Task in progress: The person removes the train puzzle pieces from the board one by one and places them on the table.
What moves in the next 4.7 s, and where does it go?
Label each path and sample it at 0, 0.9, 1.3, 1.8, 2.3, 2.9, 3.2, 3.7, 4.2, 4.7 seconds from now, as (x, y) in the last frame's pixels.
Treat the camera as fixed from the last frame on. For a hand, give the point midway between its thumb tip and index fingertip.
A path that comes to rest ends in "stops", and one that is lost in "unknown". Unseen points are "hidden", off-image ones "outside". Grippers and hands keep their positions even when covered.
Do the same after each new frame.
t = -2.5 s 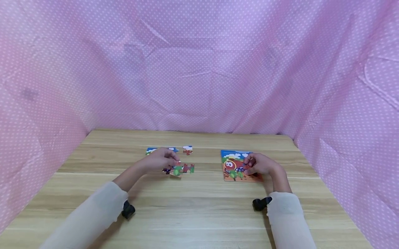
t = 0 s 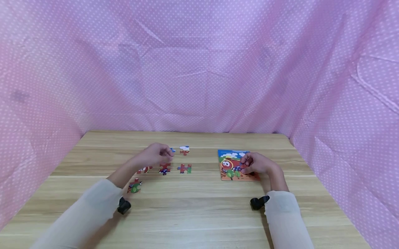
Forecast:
left hand: (169, 160) (209, 162) (226, 165) (233, 168) (235, 173) (236, 174) (235, 174) (235, 173) (235, 171) (234, 168)

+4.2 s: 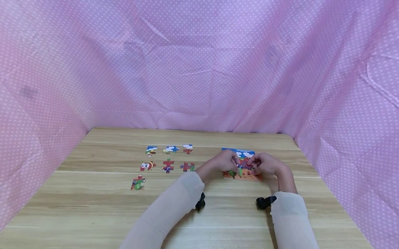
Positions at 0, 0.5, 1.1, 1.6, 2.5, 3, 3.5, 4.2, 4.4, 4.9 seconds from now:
orange edge puzzle piece with cactus and wheels: (244, 172) (242, 170) (228, 166) (209, 164) (175, 173) (164, 180) stops
left hand: (239, 170) (237, 167) (222, 163) (204, 162) (168, 170) (157, 177) (159, 181) (160, 177) (166, 171) (197, 168)

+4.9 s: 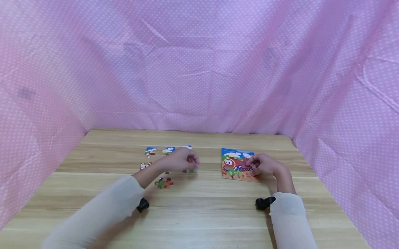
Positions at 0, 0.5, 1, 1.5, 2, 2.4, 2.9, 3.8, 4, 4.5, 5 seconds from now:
corner puzzle piece with cactus and brown rock: (254, 176) (254, 176) (254, 176) (254, 176) (254, 176) (254, 175) (254, 174) (250, 169) (243, 167) (222, 162) (204, 171)
left hand: (196, 168) (221, 168) (238, 172) (248, 172) (252, 174) (251, 174) (252, 173) (246, 167) (240, 164) (220, 159) (203, 168)
right hand: (248, 171) (249, 169) (252, 163) (256, 165) stops

